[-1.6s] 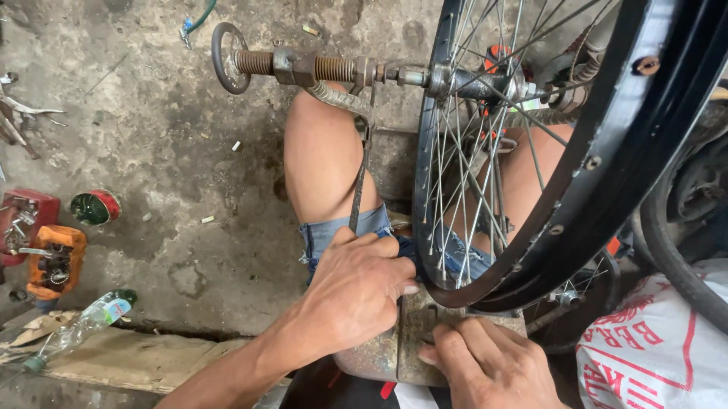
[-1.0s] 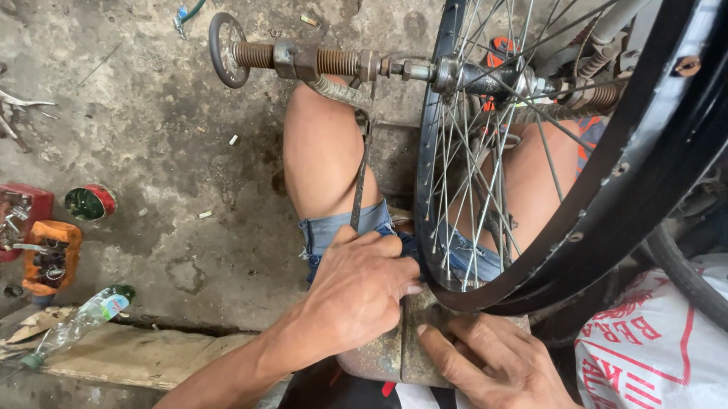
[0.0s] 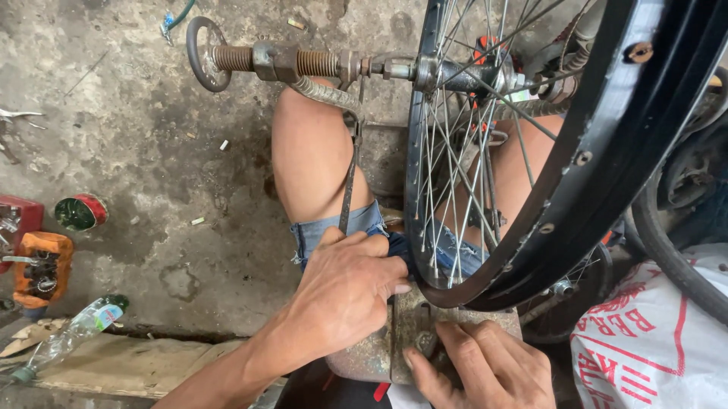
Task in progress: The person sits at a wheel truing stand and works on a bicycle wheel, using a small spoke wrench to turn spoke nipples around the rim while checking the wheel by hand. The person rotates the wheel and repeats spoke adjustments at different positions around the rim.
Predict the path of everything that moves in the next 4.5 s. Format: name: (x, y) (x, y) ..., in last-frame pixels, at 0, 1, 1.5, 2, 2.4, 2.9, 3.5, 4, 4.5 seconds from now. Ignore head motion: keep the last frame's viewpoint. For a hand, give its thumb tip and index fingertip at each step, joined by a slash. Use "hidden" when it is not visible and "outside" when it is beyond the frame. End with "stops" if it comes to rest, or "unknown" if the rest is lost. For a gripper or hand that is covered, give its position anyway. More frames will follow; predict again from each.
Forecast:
left hand: (399, 289)/(395, 288) (393, 288)/(395, 288) (398, 289)/(396, 288) (397, 289)/(393, 289) (396, 289)/(394, 289) (393, 284)/(392, 287) (397, 286)/(388, 290) (395, 282)/(388, 286) (362, 233)/(365, 203)
right hand: (416, 343)/(447, 315) (450, 364)/(423, 324) (421, 337)/(449, 325) (448, 374)/(438, 331) (477, 368)/(417, 318) (417, 324)/(447, 339) (477, 360)/(414, 320) (425, 356)/(438, 316) (543, 261)/(563, 264)

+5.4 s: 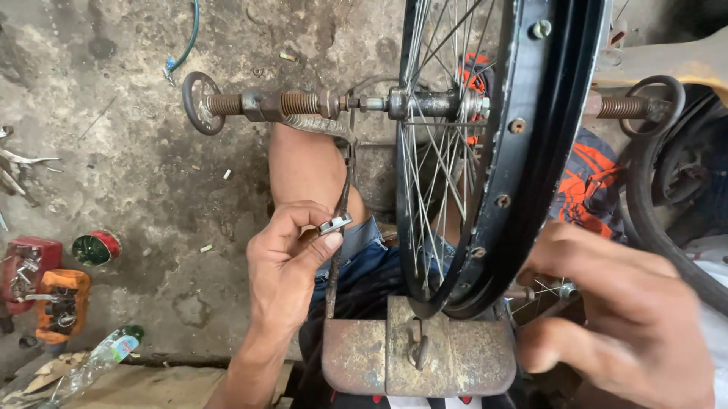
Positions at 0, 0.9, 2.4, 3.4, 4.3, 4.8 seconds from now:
black-rimmed spoked bicycle wheel: (475, 125) (472, 127) (371, 117) (354, 127) (343, 124) (369, 126)
small round metal spoke wrench: (334, 225) (336, 227) hidden (384, 259) (418, 268) (431, 268)
left hand: (336, 238)/(328, 223) (333, 234)/(329, 224) (369, 259)/(372, 253) (355, 249)/(357, 246) (395, 270)/(397, 253) (396, 265)/(396, 250)
right hand: (488, 356)/(487, 277) (510, 331)/(509, 281) (423, 253)/(419, 250) (422, 248)/(429, 249) (449, 269)/(447, 251) (454, 277)/(454, 249)

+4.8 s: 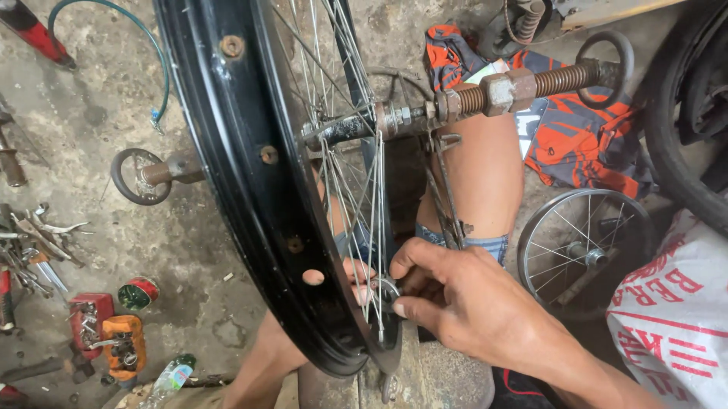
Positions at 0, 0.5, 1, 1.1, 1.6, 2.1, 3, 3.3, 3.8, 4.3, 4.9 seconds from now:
black-rimmed spoked bicycle wheel: (301, 157) (391, 139) (399, 132) (402, 128) (398, 132) (396, 132) stops
small round metal spoke wrench: (384, 293) (388, 289) (392, 285) (394, 283) (388, 287) (386, 290) (384, 283) (383, 279) (382, 280) (387, 277) (388, 280)
left hand: (353, 293)/(356, 275) (373, 292)/(375, 278) (371, 288)/(368, 279) (369, 288)/(366, 278) (370, 296)/(358, 272) (375, 292)/(365, 290) (359, 305)/(373, 292) (382, 301)/(379, 300) (371, 299)/(369, 292) (379, 284)/(375, 274) (380, 290)/(364, 277)
right hand: (399, 305)/(400, 273) (426, 297)/(415, 294) (427, 264)/(429, 265) (438, 275)/(435, 270) (419, 280)/(422, 266) (395, 271)/(423, 278) (412, 293)/(424, 287) (385, 283)/(394, 266) (407, 257)/(403, 245) (417, 275)/(410, 266) (397, 288)/(393, 269)

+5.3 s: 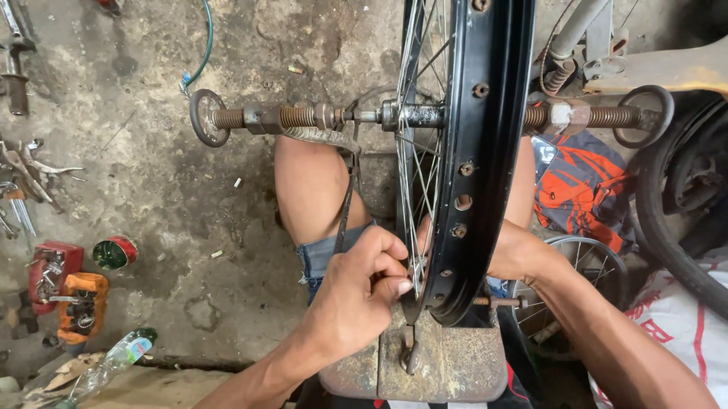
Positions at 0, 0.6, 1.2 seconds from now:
right hand: (435, 266)/(421, 250) (450, 283)/(446, 273) (423, 268)/(417, 260)

